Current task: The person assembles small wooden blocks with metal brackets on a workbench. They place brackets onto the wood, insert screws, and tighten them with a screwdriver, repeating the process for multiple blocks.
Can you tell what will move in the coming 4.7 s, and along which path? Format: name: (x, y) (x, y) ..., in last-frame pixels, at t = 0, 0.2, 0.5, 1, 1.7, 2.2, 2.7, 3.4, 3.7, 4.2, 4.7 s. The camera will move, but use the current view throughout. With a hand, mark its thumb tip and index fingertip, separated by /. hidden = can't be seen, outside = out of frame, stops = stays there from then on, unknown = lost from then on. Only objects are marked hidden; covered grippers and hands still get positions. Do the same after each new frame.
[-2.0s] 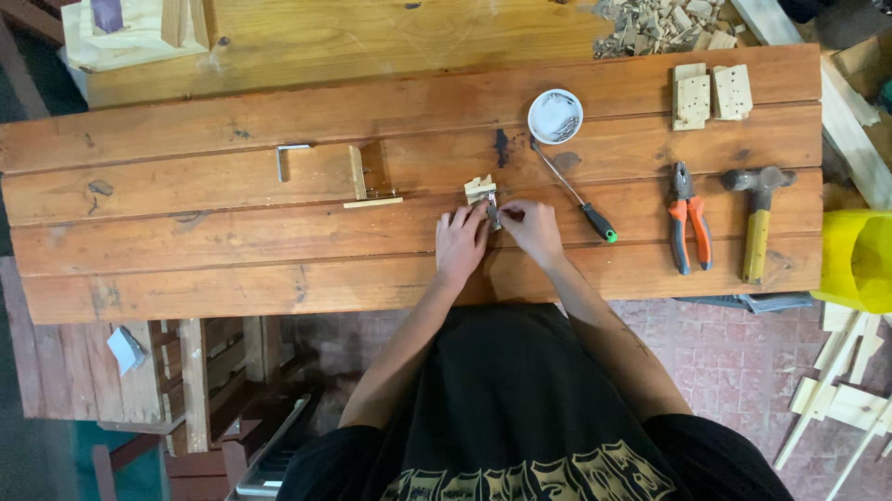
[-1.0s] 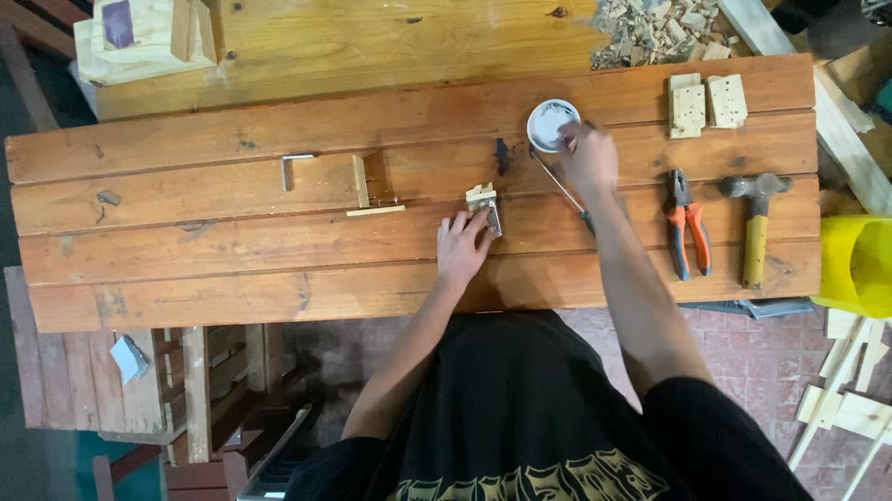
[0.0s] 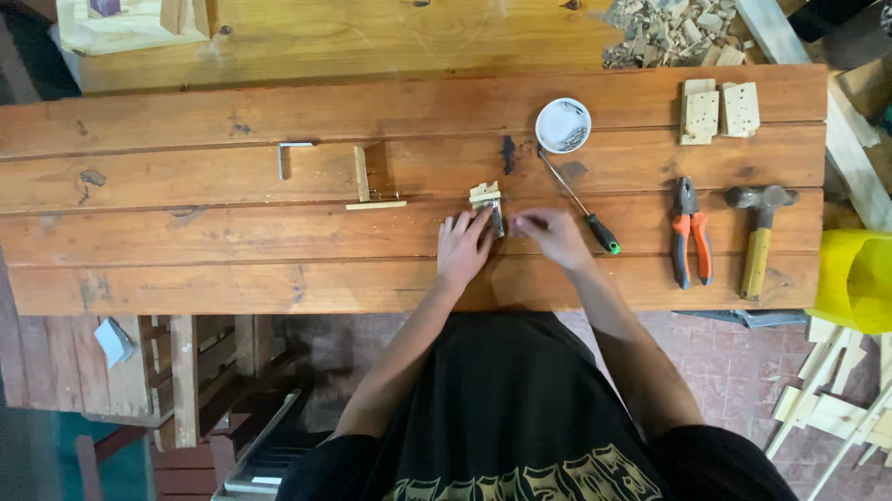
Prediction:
screwdriver with black and green handle: (583, 210) (583, 210) (583, 210) (583, 210) (600, 227) (548, 225) (533, 228) (531, 227) (528, 216) (520, 224) (529, 216)
right hand: (515, 218)/(512, 217) (509, 235)/(504, 231) (506, 229)/(500, 226) (501, 229)/(507, 227) (602, 249)/(626, 230) (531, 225)/(553, 207) (523, 229)/(534, 215) (528, 230)/(534, 213) (530, 233)/(518, 206) (524, 226)/(536, 215) (521, 221)/(525, 210)

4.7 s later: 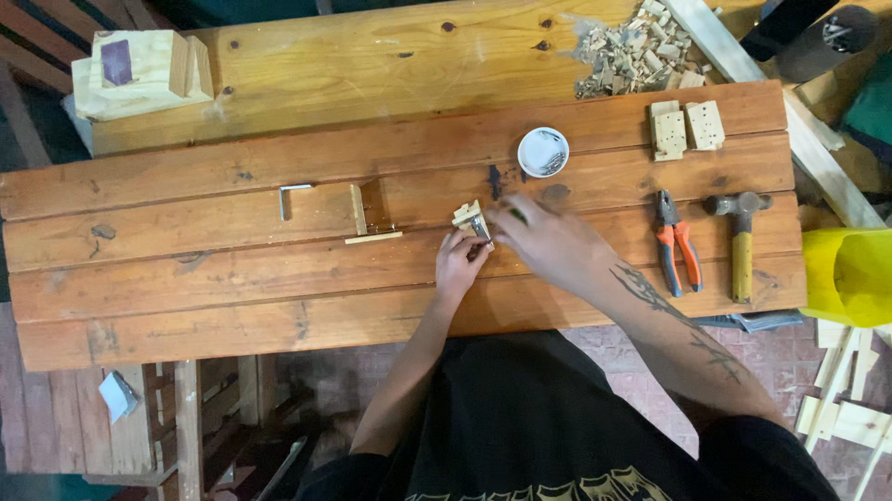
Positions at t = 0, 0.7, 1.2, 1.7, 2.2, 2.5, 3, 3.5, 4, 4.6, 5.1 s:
screwdriver with black and green handle: (513, 217) (503, 232) (507, 234) (554, 233) (584, 233) (560, 249) (560, 249) (560, 249) (560, 249) (560, 249) (552, 253)
left hand: (487, 246)/(486, 243) (491, 245)/(486, 243) (486, 247)/(482, 245) (488, 245)/(486, 242) (494, 247)/(491, 234) (497, 249)/(491, 231) (496, 251)/(488, 235) (498, 249)/(487, 236) (493, 247)/(486, 237) (484, 230)/(483, 224) (484, 226)/(482, 223)
right hand: (511, 233)/(515, 223) (499, 237)/(505, 231) (506, 241)/(502, 243) (503, 232)/(523, 233) (587, 242)/(595, 230) (569, 206)/(579, 201) (543, 165)/(538, 161) (499, 227)/(495, 222) (492, 223)/(503, 208) (486, 226)/(500, 216) (549, 280)/(561, 256)

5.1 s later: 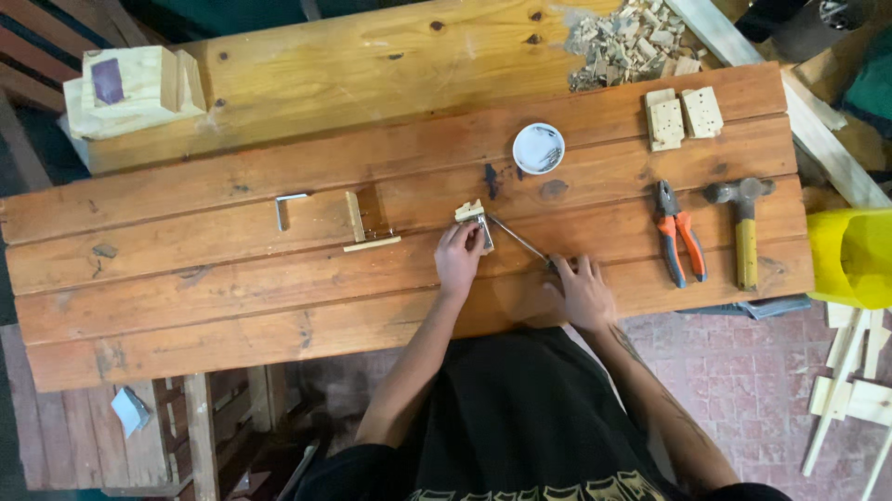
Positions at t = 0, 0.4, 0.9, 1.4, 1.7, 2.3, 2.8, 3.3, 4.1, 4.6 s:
screwdriver with black and green handle: (545, 257) (557, 226) (508, 224) (506, 226) (494, 220) (484, 213) (486, 210) (482, 215) (477, 221) hidden
left hand: (480, 228)/(478, 225) (480, 231)/(478, 228) (477, 232)/(476, 228) (477, 232)/(477, 227) (478, 233)/(476, 229) (478, 232)/(475, 229) (475, 233)/(472, 237) (475, 234)/(475, 233) (474, 236)/(468, 237) (471, 239)/(467, 242)
right hand: (547, 279)/(558, 254) (549, 238)/(564, 225) (505, 224)/(517, 216) (504, 225)/(515, 221) (493, 224)/(502, 199) (480, 222)/(477, 205) (486, 232)/(486, 217) (484, 214)/(500, 223) (486, 231)/(484, 224) (480, 235)/(471, 229)

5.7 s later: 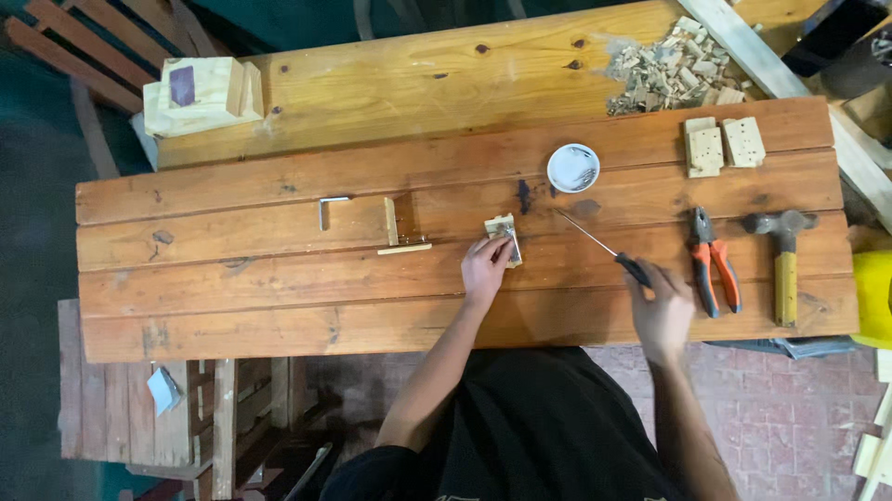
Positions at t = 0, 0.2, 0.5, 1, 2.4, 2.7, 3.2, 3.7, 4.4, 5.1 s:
screwdriver with black and green handle: (615, 255) (594, 248) stops
joined wooden blocks with metal bracket: (505, 239) (505, 237) (505, 239) (518, 236) (391, 165) stops
flat wooden block with drilled holes: (705, 149) (705, 149) (705, 149) (705, 149) (705, 149) (705, 149) (705, 149) (705, 149) (569, 210) hidden
left hand: (515, 243)/(510, 239) (513, 244)/(509, 239) (516, 269)/(487, 239) (520, 269)/(499, 239) (387, 179)/(382, 169) (387, 181)/(381, 170) (375, 188)/(373, 179) (528, 211)/(531, 210) (557, 224)/(550, 204) (440, 274)/(434, 273)
right hand: (624, 274)/(634, 260) (602, 272)/(617, 261) (543, 240)/(549, 216) (529, 236)/(536, 217) (405, 163)/(401, 156) (406, 165)/(405, 159) (407, 169)/(405, 141) (661, 180)/(680, 165) (581, 229)/(598, 204) (461, 239)/(458, 221)

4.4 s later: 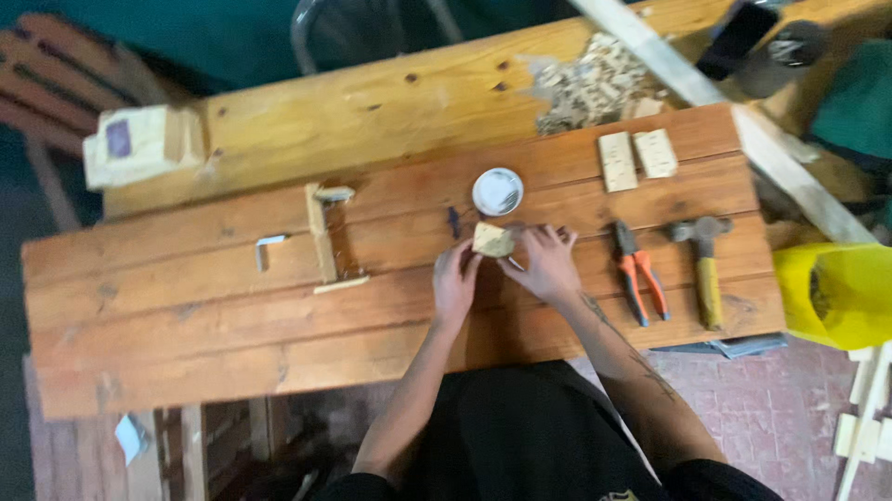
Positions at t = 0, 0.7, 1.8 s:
flat wooden block with drilled holes: (493, 241) hidden (446, 291)
left hand: (481, 256)/(473, 238) (376, 314)/(371, 313) (268, 283)/(252, 279)
right hand: (504, 260)/(517, 235) (388, 280)/(384, 262) (287, 252)/(284, 230)

